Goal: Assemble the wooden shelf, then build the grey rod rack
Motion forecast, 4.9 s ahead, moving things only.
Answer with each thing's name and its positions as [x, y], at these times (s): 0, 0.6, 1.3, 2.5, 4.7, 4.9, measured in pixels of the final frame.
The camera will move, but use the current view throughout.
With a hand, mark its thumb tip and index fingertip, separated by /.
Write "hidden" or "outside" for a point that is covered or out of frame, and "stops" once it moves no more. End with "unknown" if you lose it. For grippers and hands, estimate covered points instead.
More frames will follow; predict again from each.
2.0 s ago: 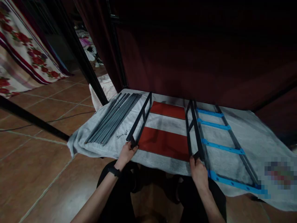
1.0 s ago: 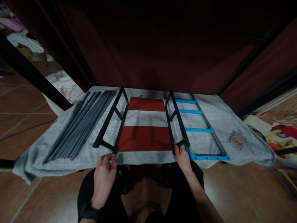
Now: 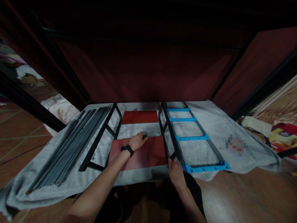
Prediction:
large red-brown wooden board: [138, 153] [134, 162] [132, 166] [132, 164] stops
black metal side frame: [166, 126] [165, 129] [165, 129] [165, 129] [156, 129] [161, 130]
left hand: [147, 138]/[143, 137] [146, 157]/[145, 154] [154, 162]/[157, 153] [158, 159]/[174, 149] [165, 161]/[174, 153] [164, 159]/[175, 149]
right hand: [170, 160]/[168, 161] [169, 163]/[169, 159] [169, 165]/[170, 157] [170, 168]/[169, 155] unknown

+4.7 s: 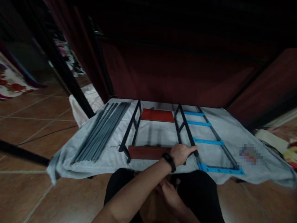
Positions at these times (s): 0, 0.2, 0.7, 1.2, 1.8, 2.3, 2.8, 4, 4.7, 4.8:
large red-brown wooden board: [155, 153] [158, 152] [162, 153] [162, 152] [163, 152] [164, 151] [162, 152] stops
black metal side frame: [182, 126] [188, 127] [193, 129] [193, 129] [193, 131] [194, 131] [193, 130] [191, 129] stops
small dark screw: hidden [201, 180] [202, 150] [200, 148] stops
left hand: [190, 155]/[198, 149] [189, 153]/[199, 146] [187, 153]/[199, 142] [188, 152]/[191, 142] [188, 151]/[191, 146] stops

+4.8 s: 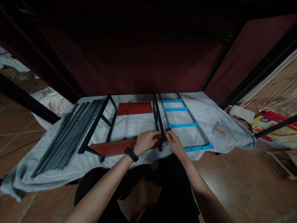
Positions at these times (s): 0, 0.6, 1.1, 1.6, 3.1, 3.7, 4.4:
left hand: [156, 140]/[161, 135] [156, 140]/[162, 136] [157, 140]/[161, 137] [157, 140]/[161, 138] [156, 140]/[160, 138] [156, 140]/[161, 138] [159, 141]/[162, 129]
right hand: [167, 135]/[166, 137] [166, 135]/[165, 138] [167, 136]/[165, 136] [167, 133]/[167, 141] [166, 134]/[167, 139] [166, 135]/[166, 139] [166, 145]/[164, 144]

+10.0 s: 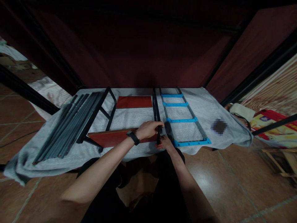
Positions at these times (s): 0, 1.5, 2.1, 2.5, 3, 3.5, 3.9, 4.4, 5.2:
large red-brown wooden board: [123, 138] [124, 139] [123, 140] [120, 142] [115, 145] [112, 146] [111, 146] [112, 146] [110, 149]
black metal side frame: [105, 113] [105, 113] [101, 116] [102, 118] [102, 118] [96, 122] [95, 123] [93, 123] [89, 121]
left hand: [156, 132]/[163, 129] [148, 140]/[154, 127] [89, 145]/[89, 137] [90, 145]/[94, 137] [93, 144]/[94, 136] [75, 147]/[81, 142] [80, 145]/[87, 141] [79, 143]/[85, 141] [77, 144]/[81, 144]
right hand: [158, 137]/[158, 137] [166, 128]/[165, 125] [112, 140]/[108, 136] [107, 140]/[104, 138] [94, 144]/[81, 135] [95, 143]/[81, 140] [96, 143]/[81, 140] [96, 142]/[81, 140] [96, 143]/[83, 139]

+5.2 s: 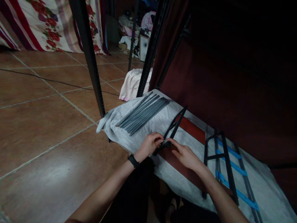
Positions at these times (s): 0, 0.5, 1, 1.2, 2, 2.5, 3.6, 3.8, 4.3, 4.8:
left hand: [163, 141]/[163, 142] [164, 140]/[165, 142] [168, 141]/[167, 143] [169, 141]/[167, 142] [170, 141]/[167, 141] [170, 141]/[166, 140] [169, 139]/[167, 139] stops
right hand: [175, 152]/[167, 139] [174, 152]/[168, 139] [173, 150]/[170, 142] [172, 149]/[168, 145] stops

